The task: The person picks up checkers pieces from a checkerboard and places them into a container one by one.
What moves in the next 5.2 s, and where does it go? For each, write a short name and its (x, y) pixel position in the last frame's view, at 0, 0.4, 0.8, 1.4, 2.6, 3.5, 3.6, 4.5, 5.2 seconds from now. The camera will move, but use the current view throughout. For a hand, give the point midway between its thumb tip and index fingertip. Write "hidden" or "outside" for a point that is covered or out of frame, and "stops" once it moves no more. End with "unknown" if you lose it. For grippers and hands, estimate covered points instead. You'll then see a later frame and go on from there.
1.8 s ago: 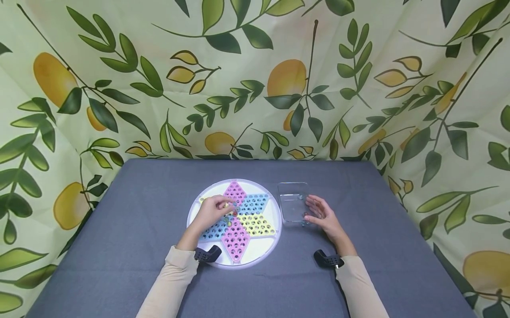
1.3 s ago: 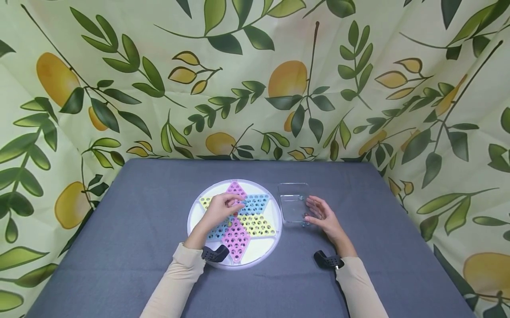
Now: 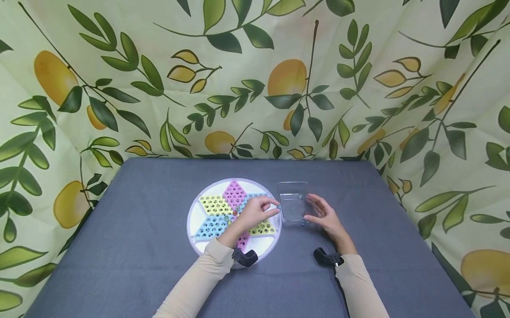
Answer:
blue marble: (280, 207) (285, 209) (286, 208) (286, 209) (303, 222) stops
left hand: (282, 210) (288, 211) (290, 211) (289, 212) (271, 211) (238, 207) stops

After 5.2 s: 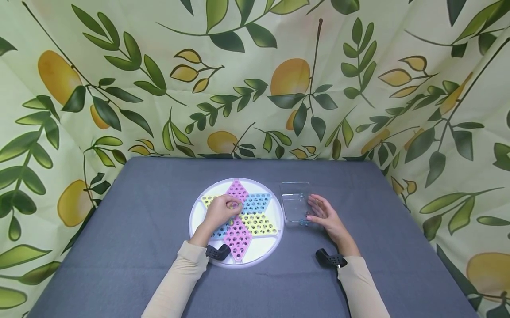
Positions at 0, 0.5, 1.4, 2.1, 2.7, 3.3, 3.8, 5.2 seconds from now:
blue marble: (241, 208) (245, 202) (265, 198) (284, 205) (290, 210) (290, 210) hidden hidden
left hand: (243, 207) (246, 204) (266, 202) (285, 208) (293, 213) (292, 213) (292, 213) (260, 211)

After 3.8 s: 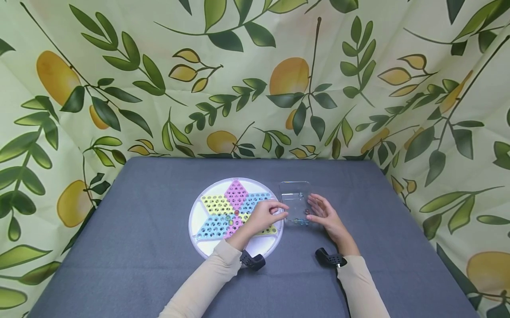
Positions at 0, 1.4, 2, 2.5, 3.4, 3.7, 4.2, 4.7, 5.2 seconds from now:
red marble: (237, 212) hidden hidden hidden (237, 212) (238, 211) (243, 206) (252, 203) (262, 203)
left hand: (291, 213) (260, 211) (245, 208) (240, 209) (240, 214) (240, 213) (245, 209) (254, 205) (263, 206)

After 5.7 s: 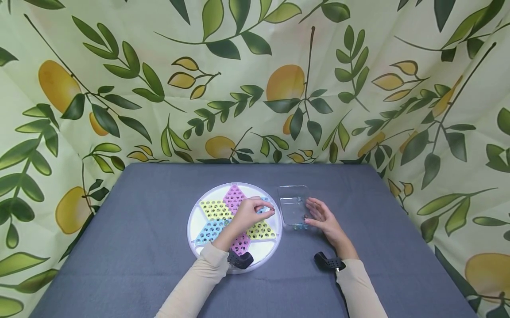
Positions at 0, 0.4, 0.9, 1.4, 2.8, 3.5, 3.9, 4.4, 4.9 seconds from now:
red marble: (274, 209) (284, 211) (289, 214) (289, 215) (290, 226) stops
left hand: (276, 213) (286, 215) (292, 218) (292, 219) (278, 216) (252, 214) (236, 215) (231, 220) (228, 225)

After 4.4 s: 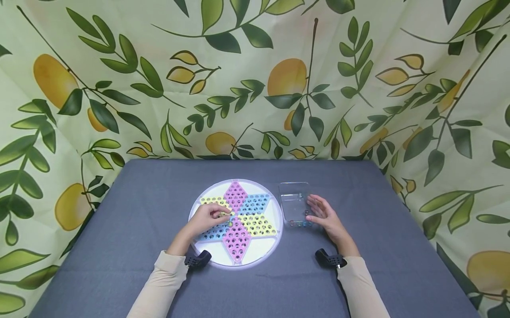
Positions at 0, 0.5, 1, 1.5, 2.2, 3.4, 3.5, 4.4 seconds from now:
green marble: (228, 219) (228, 219) (227, 217) (232, 207) (241, 199) (274, 199) (279, 201) (291, 210)
left hand: (231, 217) (229, 222) (229, 220) (233, 211) (241, 203) (277, 202) (281, 204) (295, 214)

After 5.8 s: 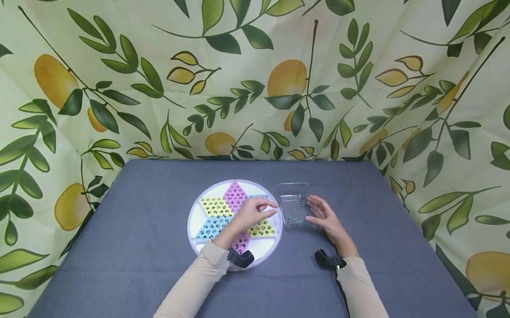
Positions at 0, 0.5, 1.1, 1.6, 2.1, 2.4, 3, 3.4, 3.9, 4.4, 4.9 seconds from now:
yellow marble: (230, 225) (230, 225) (230, 225) (230, 225) (230, 225) (230, 224) (230, 223) (232, 219) (238, 210) (246, 206) (253, 202)
left hand: (279, 211) (265, 213) (243, 215) (234, 221) (232, 226) (232, 227) (232, 228) (234, 222) (239, 214) (247, 210) (255, 206)

